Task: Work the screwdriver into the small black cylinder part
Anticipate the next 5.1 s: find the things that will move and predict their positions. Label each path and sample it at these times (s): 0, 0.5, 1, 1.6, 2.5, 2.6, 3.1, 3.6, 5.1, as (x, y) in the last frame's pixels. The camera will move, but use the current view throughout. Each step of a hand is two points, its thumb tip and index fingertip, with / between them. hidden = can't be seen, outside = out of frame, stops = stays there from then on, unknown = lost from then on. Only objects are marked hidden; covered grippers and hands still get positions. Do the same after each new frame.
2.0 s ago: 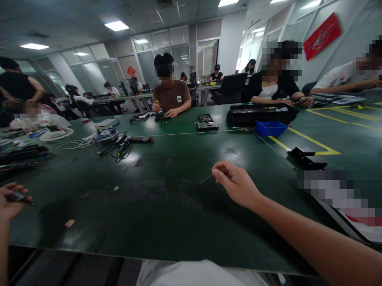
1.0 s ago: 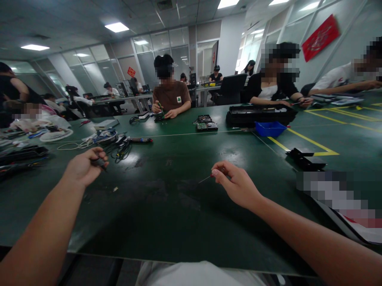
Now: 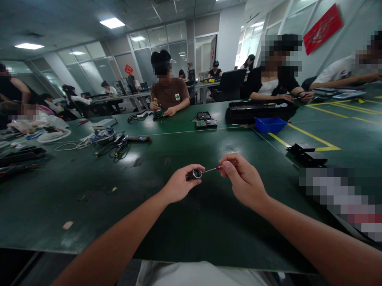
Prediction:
left hand: (202, 183)/(205, 169) (200, 182)/(203, 169) (198, 180)/(202, 167) (197, 180)/(200, 169) stops
right hand: (224, 161)/(219, 164) (221, 164)/(216, 165) (218, 161)/(219, 167) (215, 165)/(212, 169) (216, 166)/(210, 160) (217, 165)/(210, 162) (218, 163)/(212, 158) (221, 156)/(218, 161) (214, 165)/(213, 166)

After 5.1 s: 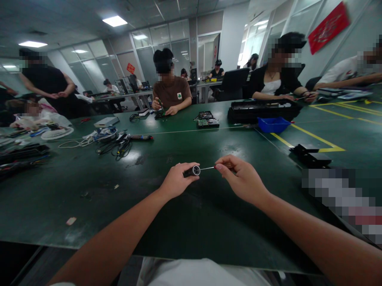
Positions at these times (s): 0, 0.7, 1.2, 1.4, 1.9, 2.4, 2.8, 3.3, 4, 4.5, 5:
right hand: (216, 164)/(215, 165) (218, 163)/(211, 161) (217, 165)/(211, 161) (216, 163)/(211, 165) (215, 166)/(209, 164) (219, 163)/(216, 157) (219, 163)/(214, 159) (218, 163)/(213, 160) (225, 153)/(222, 161) (221, 158)/(219, 162) (218, 164)/(215, 165)

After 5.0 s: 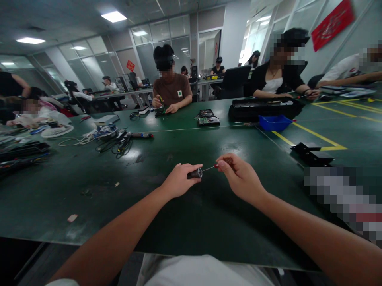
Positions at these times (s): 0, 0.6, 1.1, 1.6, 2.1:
small red-handled screwdriver: (215, 166) (216, 166) (217, 166) (218, 166) (222, 160)
small black cylinder with silver rim: (196, 174) (195, 174) (196, 174) (196, 173) (192, 164)
small round metal insert: hidden (200, 174) (200, 174) (206, 175) (212, 172)
left hand: (200, 179)/(204, 166) (200, 180)/(204, 167) (200, 180)/(204, 167) (199, 179)/(203, 167) (197, 170)/(198, 160)
right hand: (219, 161)/(216, 163) (219, 161)/(217, 164) (220, 161)/(218, 163) (220, 162)/(218, 164) (226, 156)/(223, 158)

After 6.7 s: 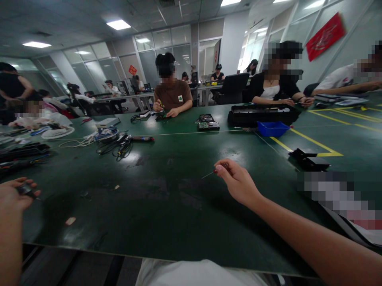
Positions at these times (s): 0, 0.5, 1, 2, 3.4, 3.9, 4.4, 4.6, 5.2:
small red-handled screwdriver: (214, 172) (213, 173) (214, 172) (232, 167) (215, 170) stops
small black cylinder with silver rim: hidden (25, 190) (80, 183) (194, 169) (194, 175) stops
right hand: (217, 166)/(214, 168) (216, 166)/(214, 168) (216, 166)/(213, 169) (222, 167)/(226, 174) (218, 167)/(221, 171) (217, 167)/(223, 175) (222, 164)/(217, 161) (222, 163)/(214, 163) (218, 168)/(217, 165)

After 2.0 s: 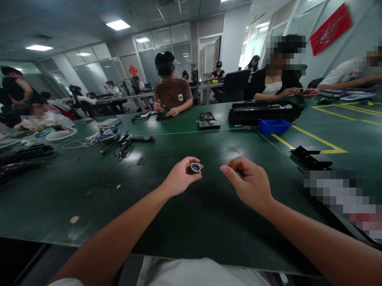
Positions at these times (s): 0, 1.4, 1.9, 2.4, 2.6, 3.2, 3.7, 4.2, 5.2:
small red-handled screwdriver: (232, 165) (215, 169) (215, 169) (217, 169) (217, 170) (215, 169) (220, 164) (216, 169) (216, 172)
right hand: (222, 166)/(226, 173) (217, 166)/(221, 170) (217, 165)/(224, 174) (222, 163)/(217, 160) (222, 162)/(215, 162) (218, 167)/(217, 164) (228, 155)/(224, 159) (217, 164)/(220, 170) (219, 165)/(214, 162)

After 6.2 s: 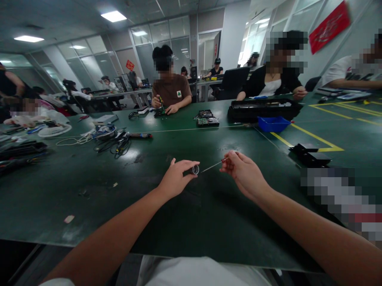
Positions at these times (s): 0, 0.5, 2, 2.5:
small red-handled screwdriver: (221, 162) (216, 164) (214, 168) (214, 169)
right hand: (228, 150)/(224, 157) (220, 158)/(218, 161) (218, 166)/(212, 159) (218, 165)/(216, 168)

